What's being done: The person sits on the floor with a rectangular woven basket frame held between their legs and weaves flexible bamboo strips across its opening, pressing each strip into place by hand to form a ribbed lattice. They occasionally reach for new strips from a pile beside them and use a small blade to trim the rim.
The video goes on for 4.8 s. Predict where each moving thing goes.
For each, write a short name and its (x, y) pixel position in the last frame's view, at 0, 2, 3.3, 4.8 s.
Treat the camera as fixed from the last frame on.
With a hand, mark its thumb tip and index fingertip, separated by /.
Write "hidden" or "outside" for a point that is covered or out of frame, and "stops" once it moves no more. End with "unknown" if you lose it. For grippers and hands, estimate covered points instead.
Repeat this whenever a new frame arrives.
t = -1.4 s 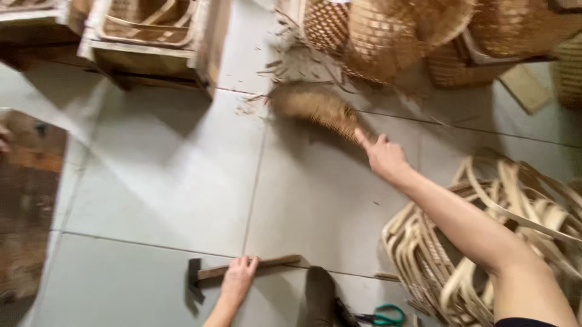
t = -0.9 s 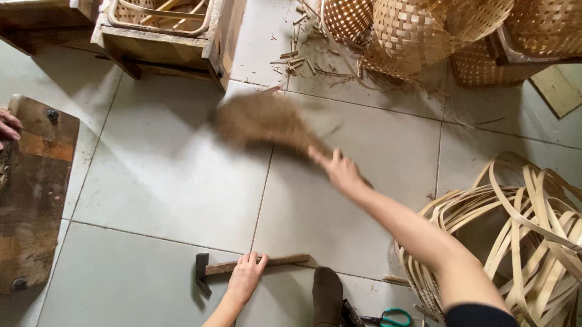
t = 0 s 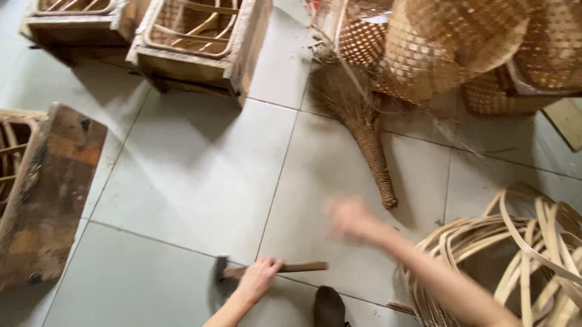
hammer with wooden handle: (264, 270) (391, 177) stops
wooden mold with rectangular woven basket: (195, 41) (195, 41) (227, 216) (264, 281)
bunch of bamboo bracing strips: (195, 20) (195, 20) (230, 203) (278, 259)
left hand: (271, 272)/(284, 258) (169, 211)/(166, 205) (280, 247)/(278, 228) outside/(297, 316)
right hand: (327, 234)/(327, 225) (348, 192)/(341, 175) (488, 318)/(492, 288) (239, 321)/(251, 309)

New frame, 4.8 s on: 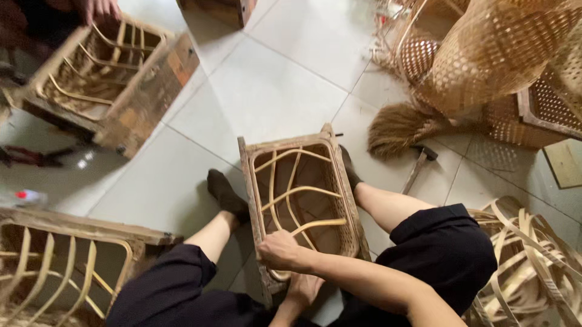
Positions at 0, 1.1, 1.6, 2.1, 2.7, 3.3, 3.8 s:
wooden mold with rectangular woven basket: (301, 211) (307, 204) (305, 199) (307, 205) (309, 210) stops
bunch of bamboo bracing strips: (305, 209) (300, 163) (313, 180) (324, 196) (339, 202) (328, 207) (334, 204)
left hand: (310, 268)/(309, 257) (262, 192)/(240, 182) (259, 192)/(239, 181) (264, 201)/(245, 192) (265, 212)/(247, 203) (266, 213)/(247, 203) (263, 206)/(246, 199)
right hand: (259, 251)/(269, 246) (248, 166)/(256, 163) (277, 150)/(284, 145) (293, 151)/(302, 150) (301, 161)/(305, 169) (311, 158)/(310, 166) (303, 150)/(302, 158)

